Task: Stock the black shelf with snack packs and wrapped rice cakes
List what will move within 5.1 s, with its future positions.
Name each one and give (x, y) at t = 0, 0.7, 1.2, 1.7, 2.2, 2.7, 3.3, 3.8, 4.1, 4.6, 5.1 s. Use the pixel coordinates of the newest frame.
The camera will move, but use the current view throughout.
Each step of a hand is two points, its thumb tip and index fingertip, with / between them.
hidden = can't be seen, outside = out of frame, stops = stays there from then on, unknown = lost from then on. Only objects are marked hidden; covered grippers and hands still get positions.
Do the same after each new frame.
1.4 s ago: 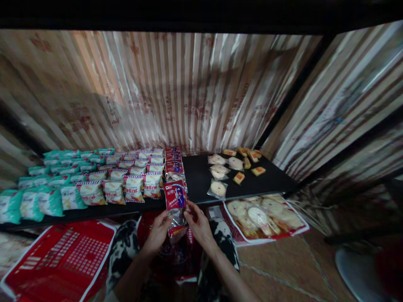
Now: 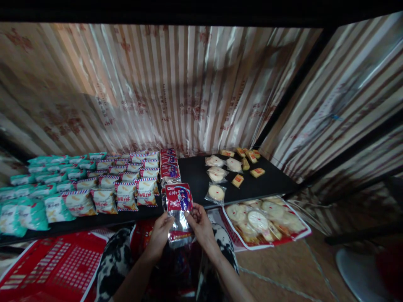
red and silver snack pack: (179, 213) (181, 191) (172, 174) (172, 187) (172, 187) (172, 187) (171, 186) (173, 184) (182, 175) (183, 175) (171, 172)
left hand: (177, 217)/(178, 214) (174, 199)/(169, 189) (165, 185)/(169, 178) (167, 201)/(169, 191) (167, 202)/(169, 191) (169, 200)/(168, 190) (169, 200)/(168, 191) (166, 201)/(163, 191) (170, 202)/(171, 190) (177, 200)/(177, 189) (172, 200)/(177, 190)
right hand: (186, 212)/(190, 206) (186, 186)/(189, 185) (179, 168)/(181, 166) (179, 183)/(178, 177) (178, 184)/(178, 179) (177, 184)/(178, 179) (177, 183)/(178, 177) (179, 179)/(182, 173) (188, 170)/(193, 166) (189, 170)/(193, 166) (176, 169)/(178, 164)

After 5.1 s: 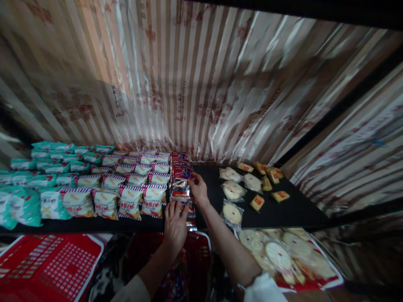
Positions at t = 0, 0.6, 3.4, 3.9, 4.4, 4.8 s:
red and silver snack pack: hidden hidden (168, 265) (162, 277) (185, 263) (197, 242)
left hand: (181, 215)/(189, 204) (183, 216)/(186, 206) (160, 280)/(162, 280) unknown
right hand: (189, 179)/(191, 173) (188, 181)/(189, 175) (172, 278)/(164, 280) (175, 261)/(172, 263) (199, 249)/(195, 247) (210, 249)/(206, 234)

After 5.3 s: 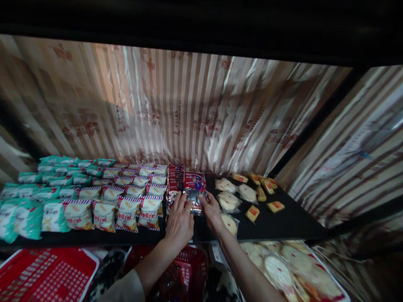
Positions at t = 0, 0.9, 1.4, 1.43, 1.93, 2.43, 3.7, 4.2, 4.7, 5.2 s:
red and silver snack pack: (195, 192) (178, 174) stops
left hand: (189, 215)/(191, 200) (185, 190)/(182, 182) (183, 189)/(180, 181) (183, 189)/(180, 181) (184, 187)/(179, 179) (185, 197)/(185, 186) unknown
right hand: (200, 194)/(201, 192) (184, 174)/(184, 171) (183, 175)/(183, 173) (183, 174)/(183, 173) (183, 174)/(183, 171) (188, 181)/(186, 177) outside/(153, 283) outside/(153, 286) unknown

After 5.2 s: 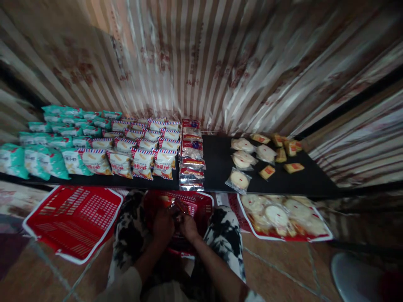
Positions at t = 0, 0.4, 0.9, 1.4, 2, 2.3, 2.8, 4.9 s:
red and silver snack pack: (176, 211) (176, 221) (173, 210) (195, 206) (215, 155) (204, 143) (196, 137) (192, 137)
left hand: (168, 217)/(173, 212) (165, 225)/(165, 211) (166, 221)/(154, 205) (187, 212)/(181, 196) (204, 181)/(210, 166) (200, 167)/(207, 156) (193, 158)/(197, 148) (170, 229)/(170, 218)
right hand: (182, 220)/(177, 221) (183, 228)/(182, 231) (193, 235)/(194, 236) (215, 222)/(207, 215) (223, 154)/(222, 155) (212, 140)/(212, 141) (203, 137)/(204, 136) (178, 230)/(173, 215)

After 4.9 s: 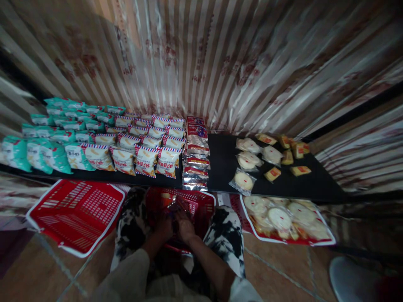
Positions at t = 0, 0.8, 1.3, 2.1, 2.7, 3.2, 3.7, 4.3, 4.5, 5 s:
red and silver snack pack: (176, 211) (176, 211) (180, 208) (203, 218) (217, 196) (212, 152) (202, 142) (199, 142) stops
right hand: (179, 228)/(174, 213) (180, 223)/(175, 217) (178, 224)/(171, 225) (211, 219)/(205, 215) (231, 196)/(228, 185) (220, 146)/(221, 142) (211, 140)/(210, 135) (202, 138)/(203, 132) (192, 139)/(195, 131) (190, 142)/(194, 134)

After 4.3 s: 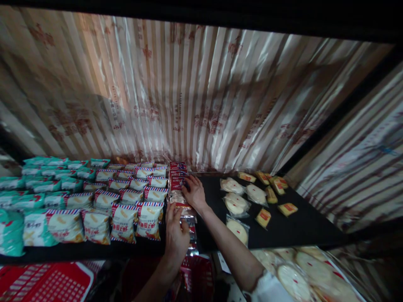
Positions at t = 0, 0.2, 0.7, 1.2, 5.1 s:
left hand: (180, 221)/(183, 208) (181, 222)/(184, 209) (180, 225)/(183, 211) (180, 226)/(183, 212) outside
right hand: (183, 186)/(184, 179) (173, 188)/(177, 178) (172, 191)/(176, 181) (171, 190)/(175, 179) (201, 292)/(186, 301)

